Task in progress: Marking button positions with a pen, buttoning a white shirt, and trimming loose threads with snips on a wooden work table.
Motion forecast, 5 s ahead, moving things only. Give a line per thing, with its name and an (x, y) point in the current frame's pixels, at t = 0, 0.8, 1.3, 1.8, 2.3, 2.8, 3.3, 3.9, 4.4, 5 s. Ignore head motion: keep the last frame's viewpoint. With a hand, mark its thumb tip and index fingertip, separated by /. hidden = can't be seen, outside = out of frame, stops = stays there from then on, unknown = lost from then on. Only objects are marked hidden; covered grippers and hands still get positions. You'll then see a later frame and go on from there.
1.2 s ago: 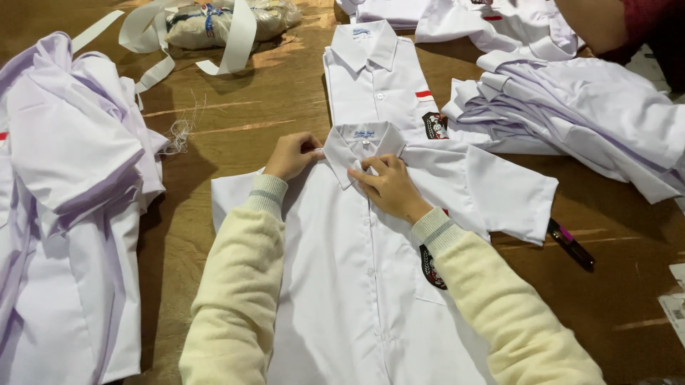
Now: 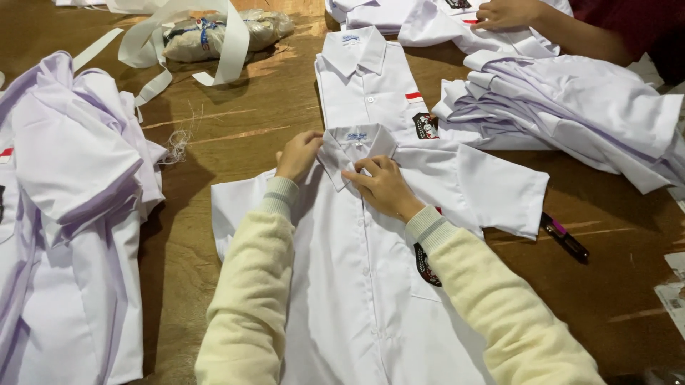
left hand: (322, 139)/(326, 134) (362, 134)/(351, 129) (366, 126)/(361, 125) (371, 133)/(379, 120) (376, 123)/(372, 124) (381, 126)/(374, 127) (386, 132)/(378, 135) (388, 131)/(374, 130) (378, 135)/(375, 135) (356, 181)/(361, 169)
right hand: (355, 183)/(345, 175) (357, 183)/(351, 180) (357, 182)/(351, 178) (391, 140)/(386, 133) (400, 138)/(405, 140) (402, 146)/(404, 140) (401, 140)/(406, 142) (452, 152)/(456, 145) (369, 214)/(386, 213) (370, 183)/(378, 183)

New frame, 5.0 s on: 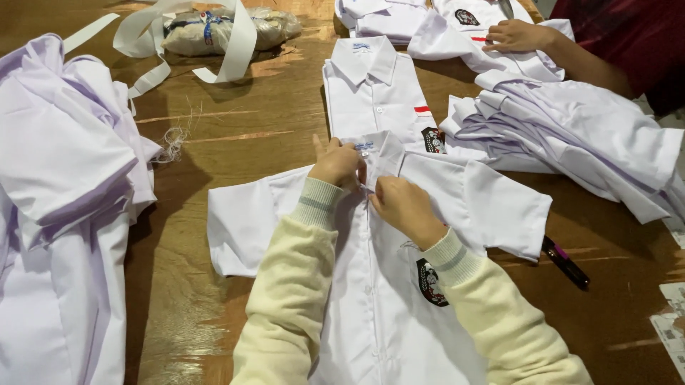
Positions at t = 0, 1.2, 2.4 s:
left hand: (360, 193)/(365, 181) (309, 350)/(289, 335) (187, 258)/(168, 242)
right hand: (375, 197)/(383, 198) (377, 197)/(370, 173) (523, 269)/(534, 244)

